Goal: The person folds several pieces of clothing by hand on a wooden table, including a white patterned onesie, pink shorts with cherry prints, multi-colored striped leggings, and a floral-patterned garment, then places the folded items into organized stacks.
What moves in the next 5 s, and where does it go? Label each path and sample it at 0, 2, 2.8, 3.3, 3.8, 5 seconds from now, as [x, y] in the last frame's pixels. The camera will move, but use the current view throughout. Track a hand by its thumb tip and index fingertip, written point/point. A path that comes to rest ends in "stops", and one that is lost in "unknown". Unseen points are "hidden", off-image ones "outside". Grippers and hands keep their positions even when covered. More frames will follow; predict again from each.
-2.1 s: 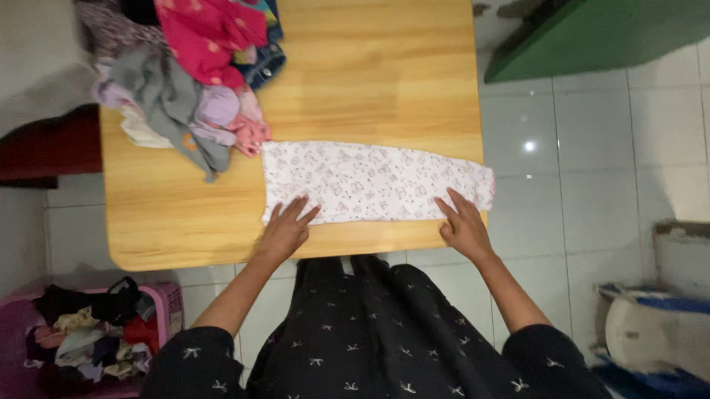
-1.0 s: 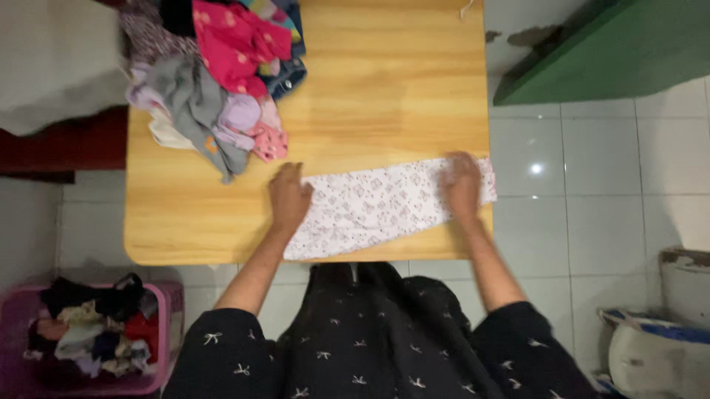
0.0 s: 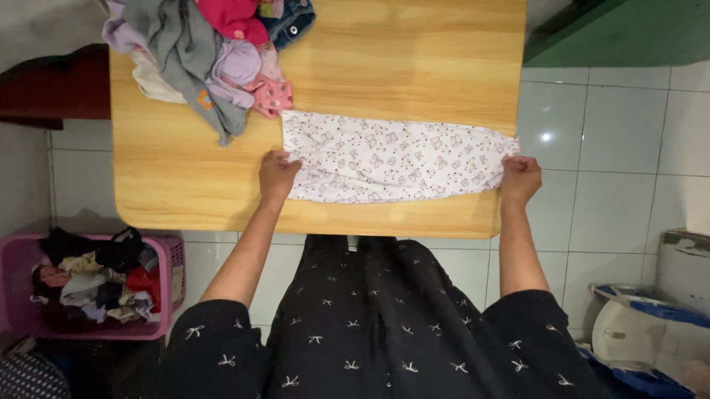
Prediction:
white patterned baby garment: [394, 158] [388, 163] [383, 156] [354, 150] [360, 157] [367, 158]
left hand: [301, 164]/[287, 157] [361, 170]/[348, 141] [344, 190]/[344, 160] [317, 165]/[302, 142] [302, 161]/[301, 148] [291, 161]/[277, 147]
right hand: [507, 159]/[515, 161] [399, 155]/[405, 135] [492, 168]/[503, 166] [378, 185]/[381, 159] [391, 181]/[387, 159] [452, 171]/[469, 158]

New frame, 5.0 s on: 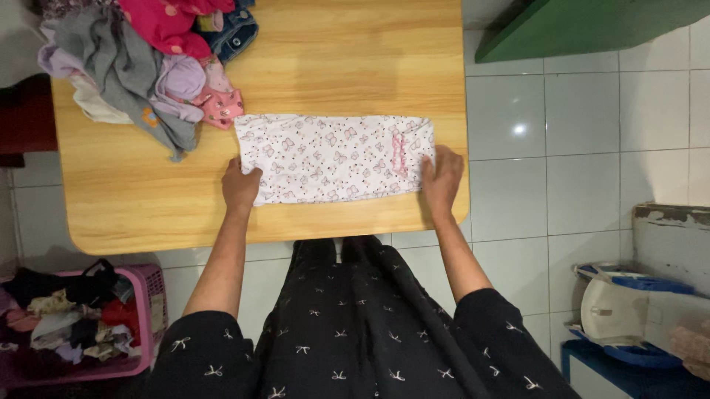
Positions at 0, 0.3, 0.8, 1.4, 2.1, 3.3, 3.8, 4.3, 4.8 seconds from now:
white patterned baby garment: [335, 158] [328, 159] [311, 155] [340, 153] [317, 161] stops
left hand: [259, 169]/[243, 156] [258, 170]/[249, 158] [266, 166]/[256, 148] [369, 199]/[367, 167] [271, 176]/[259, 158] [345, 164]/[336, 146] [347, 163]/[338, 138] [352, 197]/[345, 195] [347, 194]/[344, 204]
right hand: [420, 164]/[434, 149] [406, 158]/[417, 149] [323, 187]/[324, 160] [371, 157]/[361, 156] [323, 186]/[332, 149] [386, 195]/[380, 169] [349, 154]/[349, 132] [344, 168]/[335, 148] [349, 121]/[352, 116]

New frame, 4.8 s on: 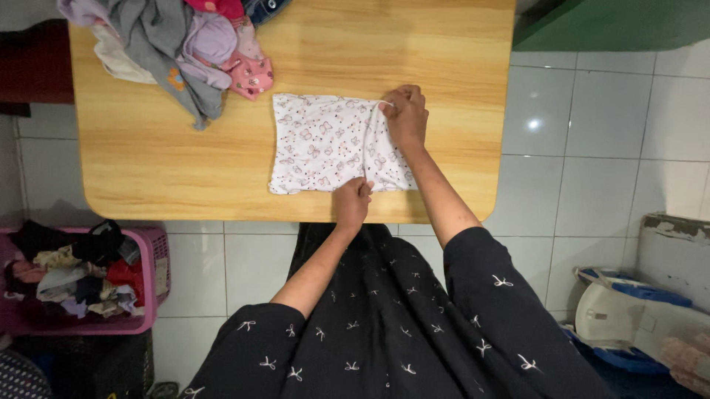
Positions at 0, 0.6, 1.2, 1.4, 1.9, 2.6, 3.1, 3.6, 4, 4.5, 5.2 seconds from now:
white patterned baby garment: [342, 143] [342, 138] [349, 148] [350, 149] [351, 147] [382, 147] [372, 144] [377, 114] outside outside outside
left hand: [372, 184]/[368, 194] [366, 152]/[355, 147] [376, 188]/[360, 152] [378, 188]/[360, 152] [298, 167]/[269, 145] [413, 208]/[414, 176] [372, 186]/[366, 144] [349, 133]/[339, 116] outside outside [257, 24]/[255, 1]
right hand: [381, 108]/[386, 103] [387, 163]/[397, 140] [410, 129]/[418, 107] [383, 165]/[386, 139] [374, 168]/[376, 147] [428, 143]/[419, 139] [391, 158]/[406, 140] [400, 125]/[412, 118] outside outside outside

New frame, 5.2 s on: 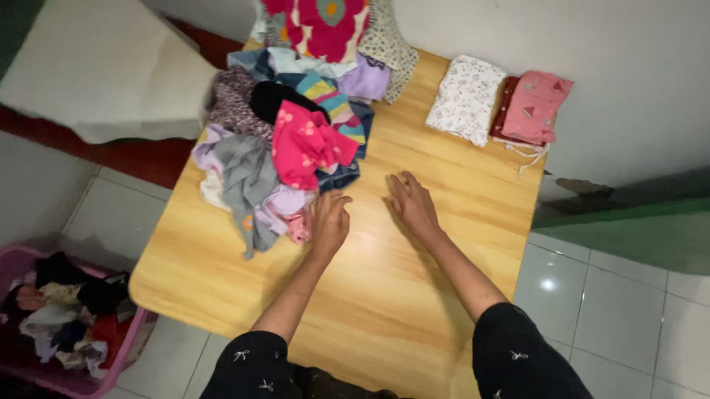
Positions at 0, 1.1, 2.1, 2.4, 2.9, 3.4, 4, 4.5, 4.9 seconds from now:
pink cherry-print shorts: [309, 144] [406, 264] [399, 358] [419, 324] [442, 283] [425, 278] [463, 258] [418, 288] [415, 303]
left hand: [343, 211]/[348, 199] [380, 262]/[388, 249] [410, 347]/[414, 318] [404, 280]/[411, 278] [387, 262]/[376, 243] [380, 299]/[376, 294] [410, 232]/[407, 234] [364, 313]/[361, 302] [369, 333]/[374, 302]
right hand: [388, 198]/[392, 175] [422, 255]/[422, 265] [418, 333]/[419, 323] [477, 335]/[481, 319] [383, 359]/[394, 336] [447, 338]/[455, 342] [536, 296]/[539, 295] [457, 358]/[471, 349] [434, 343]/[453, 333]

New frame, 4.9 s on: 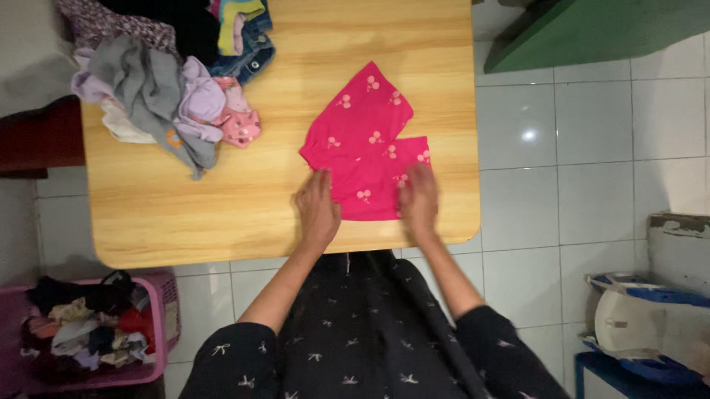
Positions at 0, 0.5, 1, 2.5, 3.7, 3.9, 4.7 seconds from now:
pink cherry-print shorts: [365, 153] [362, 153] [364, 152] [373, 144] [368, 145] [366, 141] [370, 135]
left hand: [334, 204]/[326, 172] [327, 201]/[322, 169] [330, 180]/[310, 149] [322, 161]/[324, 153] [335, 167]/[322, 139] [335, 164]/[321, 137] [331, 182]/[314, 160]
right hand: [398, 183]/[413, 166] [426, 158]/[432, 139] [360, 118]/[359, 100] [436, 143]/[434, 144] [345, 134]/[346, 107] [395, 100]/[410, 73] [419, 178]/[427, 178]

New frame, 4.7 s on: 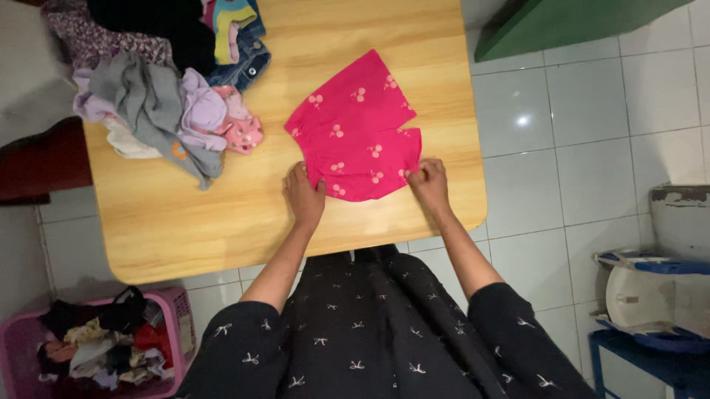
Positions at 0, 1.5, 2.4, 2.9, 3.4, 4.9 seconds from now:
pink cherry-print shorts: [356, 133] [359, 145] [368, 112] [362, 148] [359, 154] [367, 164]
left hand: [321, 182]/[303, 162] [316, 166]/[309, 163] [304, 93]/[305, 92] [321, 177]/[316, 171] [310, 165]/[312, 166] [319, 162]/[317, 159]
right hand: [408, 173]/[416, 171] [413, 157]/[420, 154] [445, 97]/[439, 100] [418, 170]/[423, 158] [387, 116]/[386, 105] [411, 138]/[412, 119]

